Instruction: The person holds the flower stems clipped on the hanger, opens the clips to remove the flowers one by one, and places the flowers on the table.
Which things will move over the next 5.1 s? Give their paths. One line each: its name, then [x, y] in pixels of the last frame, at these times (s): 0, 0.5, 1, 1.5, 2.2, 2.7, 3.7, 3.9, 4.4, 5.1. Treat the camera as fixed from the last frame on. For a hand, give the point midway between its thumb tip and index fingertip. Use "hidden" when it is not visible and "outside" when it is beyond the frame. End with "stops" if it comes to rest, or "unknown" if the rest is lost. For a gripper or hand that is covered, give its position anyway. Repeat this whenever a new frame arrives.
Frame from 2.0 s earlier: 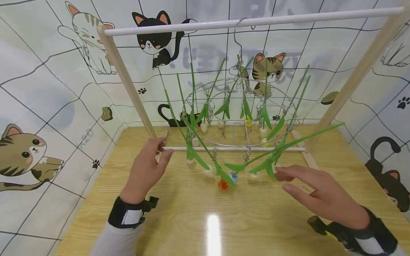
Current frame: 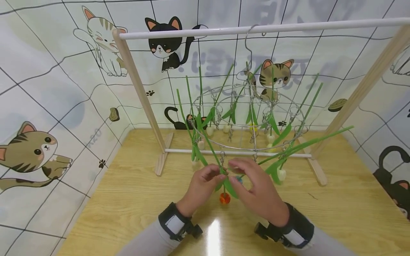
red-orange artificial tulip: [221, 169] [225, 171] [226, 173] [226, 173] [227, 174] [222, 171] [151, 142] [146, 142] [144, 156] [143, 163]
left hand: [228, 176] [232, 179] [233, 180] [234, 182] [235, 184] [228, 182] [155, 143] [150, 144] [145, 156] [142, 164]
right hand: [232, 172] [229, 159] [232, 162] [232, 163] [236, 164] stops

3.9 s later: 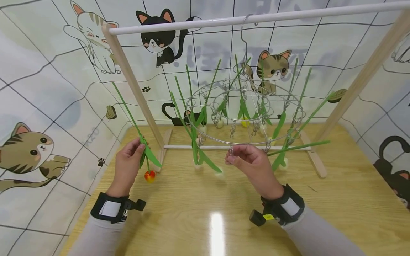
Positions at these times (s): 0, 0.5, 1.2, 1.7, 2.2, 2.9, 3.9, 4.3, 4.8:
red-orange artificial tulip: [142, 140] [142, 154] [141, 160] [139, 161] [138, 163] stops
white artificial tulip: [197, 149] [197, 149] [197, 149] [197, 149] [197, 149] [197, 149] [200, 155] [202, 159] [205, 161]
left hand: [147, 141] [143, 153] [141, 161] [137, 165] [138, 163] [188, 156] [207, 160] [210, 164] [213, 168]
right hand: [232, 155] [231, 156] [232, 157] [231, 157] [234, 154] [234, 154] [234, 154] [235, 157] [241, 171]

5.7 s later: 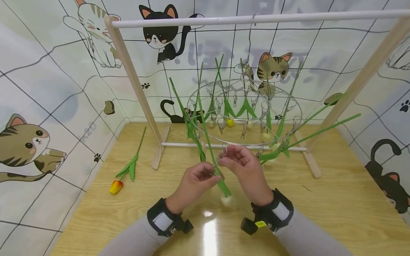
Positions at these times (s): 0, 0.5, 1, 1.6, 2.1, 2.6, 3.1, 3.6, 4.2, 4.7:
white artificial tulip: [215, 168] [219, 168] [218, 168] [219, 169] [218, 169] [217, 169] [215, 167] [197, 162] [159, 147] [141, 145]
left hand: [221, 177] [224, 177] [224, 178] [225, 179] [224, 180] [223, 179] [222, 178] [204, 169] [165, 151] [143, 146]

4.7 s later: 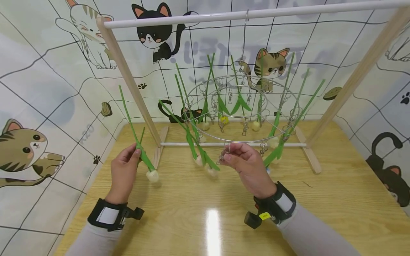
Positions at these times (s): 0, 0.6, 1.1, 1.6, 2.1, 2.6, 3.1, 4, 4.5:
white artificial tulip: [139, 146] [141, 158] [143, 160] [145, 160] [147, 160] stops
pale pink artificial tulip: [200, 148] [200, 148] [200, 148] [200, 148] [200, 148] [200, 148] [200, 148] [200, 154] [202, 156]
left hand: [141, 147] [141, 156] [144, 160] [148, 159] [149, 160] [154, 149] [186, 148] [207, 157] [209, 162]

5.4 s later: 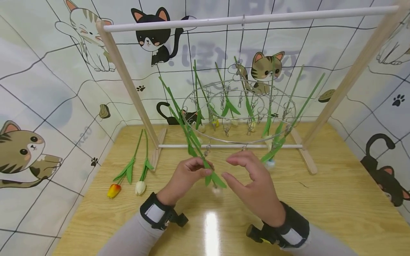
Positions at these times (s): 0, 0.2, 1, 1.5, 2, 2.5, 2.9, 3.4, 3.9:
pale pink artificial tulip: [206, 163] [208, 165] [213, 166] [213, 166] [214, 166] [213, 167] [213, 166] [211, 166] [200, 161]
left hand: [214, 170] [217, 171] [222, 176] [222, 176] [221, 176] [221, 176] [220, 176] [219, 174] [207, 166]
right hand: [227, 168] [220, 160] [220, 154] [220, 154] [220, 154] [222, 153] [226, 150] stops

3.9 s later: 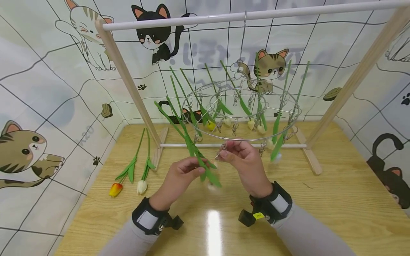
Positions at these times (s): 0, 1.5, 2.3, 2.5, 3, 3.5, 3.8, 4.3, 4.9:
pale pink artificial tulip: [201, 161] [133, 153] [139, 164] stops
pale artificial tulip: [195, 148] [195, 148] [195, 148] [195, 148] [195, 148] [195, 148] [195, 148] [203, 154] [200, 154]
left hand: [208, 166] [136, 153] [139, 166] [140, 167] [141, 167] [149, 153] [170, 149] [198, 150] [205, 157]

